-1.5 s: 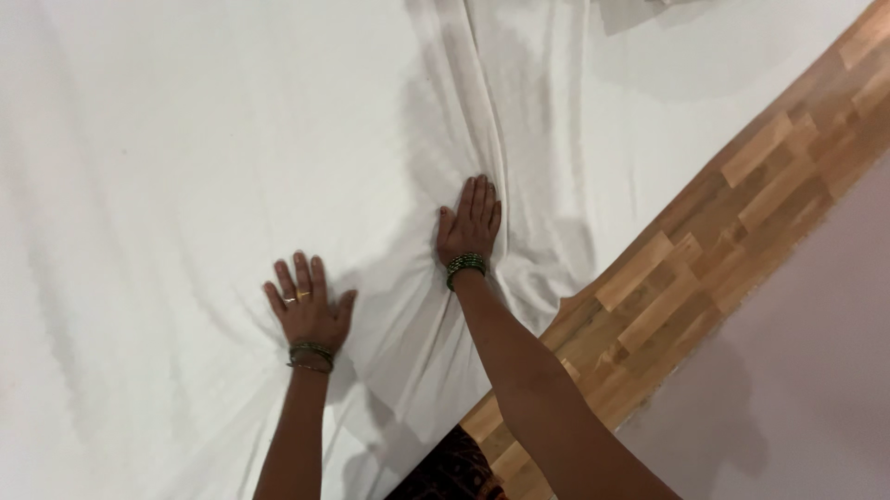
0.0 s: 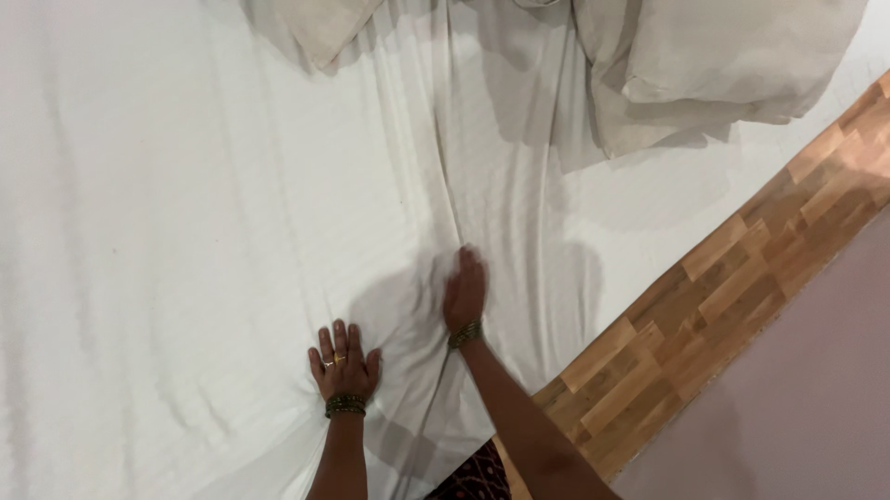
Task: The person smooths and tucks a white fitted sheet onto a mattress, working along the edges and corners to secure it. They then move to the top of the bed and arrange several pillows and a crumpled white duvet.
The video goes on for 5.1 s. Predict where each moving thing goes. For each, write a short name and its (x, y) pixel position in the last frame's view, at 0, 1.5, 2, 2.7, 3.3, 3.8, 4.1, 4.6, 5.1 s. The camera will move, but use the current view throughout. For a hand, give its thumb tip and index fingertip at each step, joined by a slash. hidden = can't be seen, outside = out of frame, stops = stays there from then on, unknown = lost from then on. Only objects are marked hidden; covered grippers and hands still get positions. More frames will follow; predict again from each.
white fitted sheet: (320, 236) (319, 233) (317, 272) outside stops
left hand: (375, 351)/(352, 326) (374, 345)/(351, 322) (379, 363)/(355, 340) (374, 360)/(348, 337) (377, 299)/(338, 281) (352, 265)/(314, 237) (396, 309)/(358, 285) (410, 341)/(385, 315) (428, 333)/(404, 309)
right hand: (454, 272)/(463, 250) (532, 171)/(540, 171) (527, 198)/(538, 185) (343, 203)/(383, 145) (330, 258)/(343, 208) (360, 230)/(334, 198) (389, 267)/(359, 246) (421, 292)/(391, 280) (438, 286)/(411, 273)

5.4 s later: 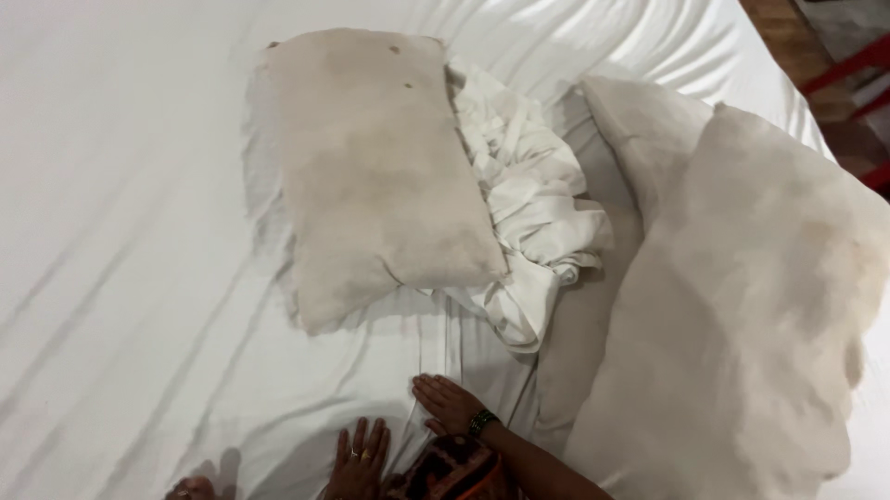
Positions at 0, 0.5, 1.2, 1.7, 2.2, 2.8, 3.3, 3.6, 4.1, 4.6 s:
beige stained pillow: (378, 174) (378, 174) (483, 177) (634, 119) (602, 111) (501, 93) outside (412, 70) outside outside
white pillowcase: hidden hidden hidden hidden hidden (634, 178) (590, 168) (584, 162) (582, 88) (526, 186)
left hand: (404, 469)/(388, 424) (483, 378)/(487, 351) (641, 427)/(677, 423) (612, 356)/(625, 322) (592, 309)/(601, 248) (394, 172)/(345, 145) (313, 111)/(328, 89) (199, 137)/(169, 123) (366, 171)/(343, 178) (518, 131)/(478, 109)
right hand: (423, 421)/(413, 384) (479, 388)/(488, 343) (535, 259)/(539, 265) (678, 197)/(693, 179) (574, 186)/(597, 162) (397, 273)/(383, 257) (569, 195)/(604, 173) (584, 163)/(608, 157) outside (541, 208)/(541, 167)

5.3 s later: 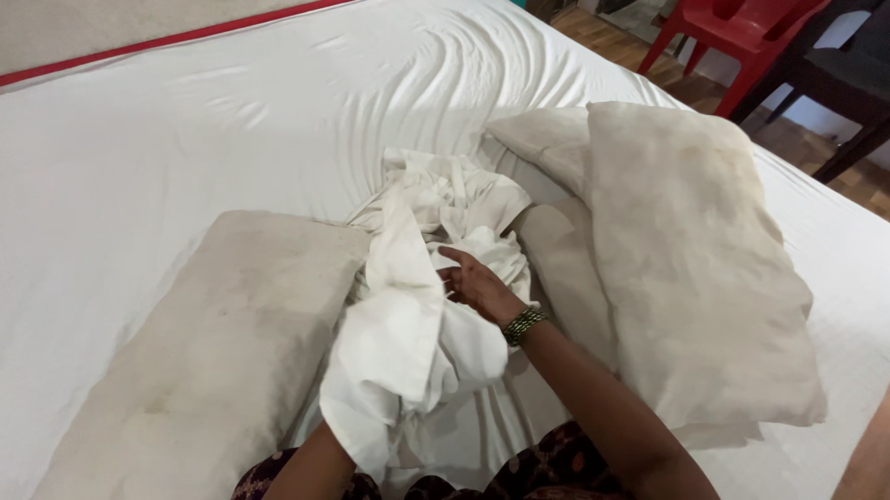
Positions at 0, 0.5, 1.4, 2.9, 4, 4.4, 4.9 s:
white pillowcase: (410, 333) (454, 285) (539, 263) (448, 264) (408, 84) (388, 296) (386, 295)
left hand: (429, 347)/(419, 313) (433, 326)/(430, 304) (465, 326)/(475, 320) (288, 248)/(289, 238) unknown
right hand: (462, 263)/(440, 248) (586, 177)/(585, 156) (711, 200)/(747, 187) (575, 177)/(605, 145) (732, 98)/(719, 92) (553, 304)/(560, 307) (595, 271)/(590, 268)

